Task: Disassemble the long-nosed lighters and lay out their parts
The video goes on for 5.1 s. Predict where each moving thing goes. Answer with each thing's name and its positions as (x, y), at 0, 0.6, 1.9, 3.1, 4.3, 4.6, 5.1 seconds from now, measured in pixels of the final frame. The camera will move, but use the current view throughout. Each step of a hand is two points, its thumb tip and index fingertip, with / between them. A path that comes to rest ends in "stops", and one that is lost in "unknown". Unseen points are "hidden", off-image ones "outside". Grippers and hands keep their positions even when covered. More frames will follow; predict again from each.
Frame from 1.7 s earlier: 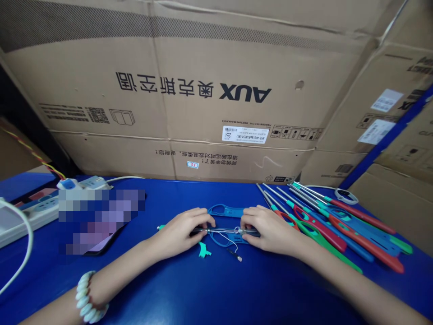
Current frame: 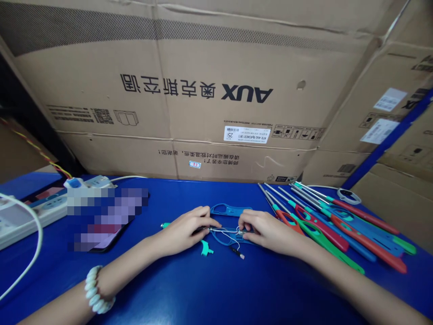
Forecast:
right hand: (245, 234)/(242, 232) (246, 233)/(235, 238) (247, 233)/(235, 236) (244, 233)/(231, 234) (246, 233)/(235, 235) (246, 233)/(235, 232) (247, 236)/(230, 235)

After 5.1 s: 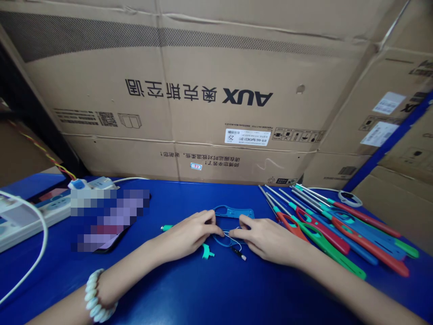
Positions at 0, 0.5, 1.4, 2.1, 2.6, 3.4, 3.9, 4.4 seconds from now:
right hand: (248, 238)/(230, 237) (247, 237)/(225, 234) (247, 238)/(226, 235) (241, 252)/(242, 252) (246, 232)/(244, 237) (244, 229)/(243, 236) (243, 230)/(242, 237) (243, 233)/(244, 241)

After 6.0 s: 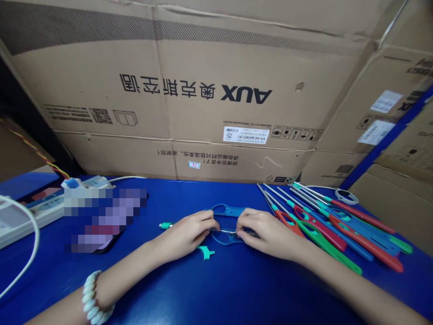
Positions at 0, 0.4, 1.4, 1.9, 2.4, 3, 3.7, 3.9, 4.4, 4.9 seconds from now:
green plastic trigger: (206, 253) (206, 253) (206, 253) (206, 253) (206, 253) (206, 253) (206, 253) (206, 253) (207, 254) (215, 234)
left hand: (207, 229)/(220, 234) (209, 228)/(219, 234) (209, 229)/(220, 234) (209, 229)/(221, 234) (208, 230)/(221, 235) (204, 229)/(217, 234) (203, 231)/(218, 234) (203, 231)/(218, 233) (201, 255)/(213, 248) (211, 233)/(214, 235)

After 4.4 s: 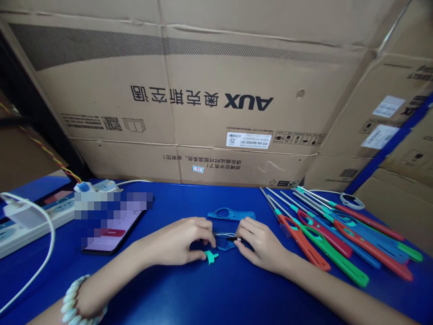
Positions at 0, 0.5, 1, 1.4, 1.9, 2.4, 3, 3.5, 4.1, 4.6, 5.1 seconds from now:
blue long-nosed lighter body: (225, 240) (226, 241) (228, 242) (227, 245) (231, 251) stops
green plastic trigger: (211, 257) (219, 238) (226, 239) (227, 243) (231, 248) stops
left hand: (205, 258)/(217, 251) (215, 236)/(218, 239) (223, 235)/(224, 238) (225, 241)/(227, 244) (229, 245)/(232, 248) (228, 242)/(233, 247) (228, 239)/(235, 245) (229, 240)/(235, 246) (231, 241)/(233, 246) (230, 240)/(234, 247) (229, 241)/(231, 249)
right hand: (237, 239)/(238, 245) (238, 239)/(238, 242) (235, 238)/(234, 242) (237, 243)/(235, 246) (243, 247)/(239, 251) (243, 246)/(239, 251) (244, 246)/(241, 251) (245, 245)/(241, 251) (247, 246)/(242, 253) (247, 254)/(240, 250) (247, 254)/(244, 254)

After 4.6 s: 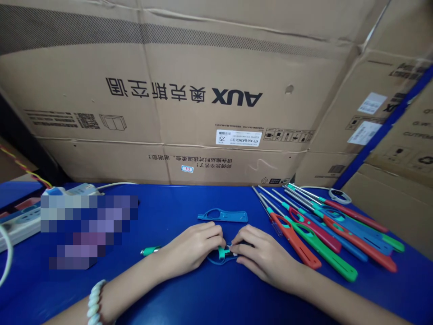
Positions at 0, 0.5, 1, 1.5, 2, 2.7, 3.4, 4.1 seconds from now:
blue long-nosed lighter body: (223, 255) (223, 255) (223, 256) (224, 254) (224, 255) (223, 255) (226, 245) (222, 241)
green plastic trigger: (223, 254) (223, 253) (223, 255) (223, 254) (223, 254) (219, 255) (225, 243) (218, 244)
left hand: (220, 244)/(225, 251) (219, 245)/(222, 253) (220, 245)/(221, 252) (225, 258)/(222, 253) (224, 255)/(222, 253) (225, 259)/(222, 254) (225, 244)/(219, 247) (214, 228)/(222, 231)
right hand: (238, 258)/(231, 254) (238, 258)/(235, 258) (238, 258)/(236, 261) (237, 257)/(234, 261) (238, 255)/(235, 261) (238, 258)/(236, 264) (238, 246)/(234, 252) (240, 244)/(232, 248)

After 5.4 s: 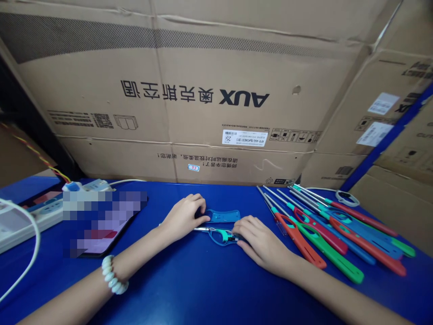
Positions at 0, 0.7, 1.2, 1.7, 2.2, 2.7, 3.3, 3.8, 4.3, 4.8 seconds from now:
blue long-nosed lighter body: (225, 237) (224, 237) (224, 238) (224, 237) (223, 245) stops
blue lighter casing half: (221, 216) (219, 215) (219, 218) (220, 209) (225, 214) (231, 223) (229, 228) (230, 238) stops
left hand: (209, 217)/(203, 216) (207, 218)/(214, 209) (211, 209)/(213, 215) (211, 208)/(214, 209) (217, 213)/(219, 214) (223, 225)/(224, 228) (223, 229)/(226, 223) (219, 264)/(230, 227) (220, 260)/(230, 232) (219, 261)/(228, 238)
right hand: (239, 240)/(232, 238) (239, 241)/(231, 238) (239, 241)/(231, 237) (240, 240)/(234, 238) (239, 248)/(234, 245) (253, 229)/(246, 218) (246, 235)/(236, 225) (244, 244)/(233, 233) (245, 245)/(235, 234) (245, 248)/(235, 235)

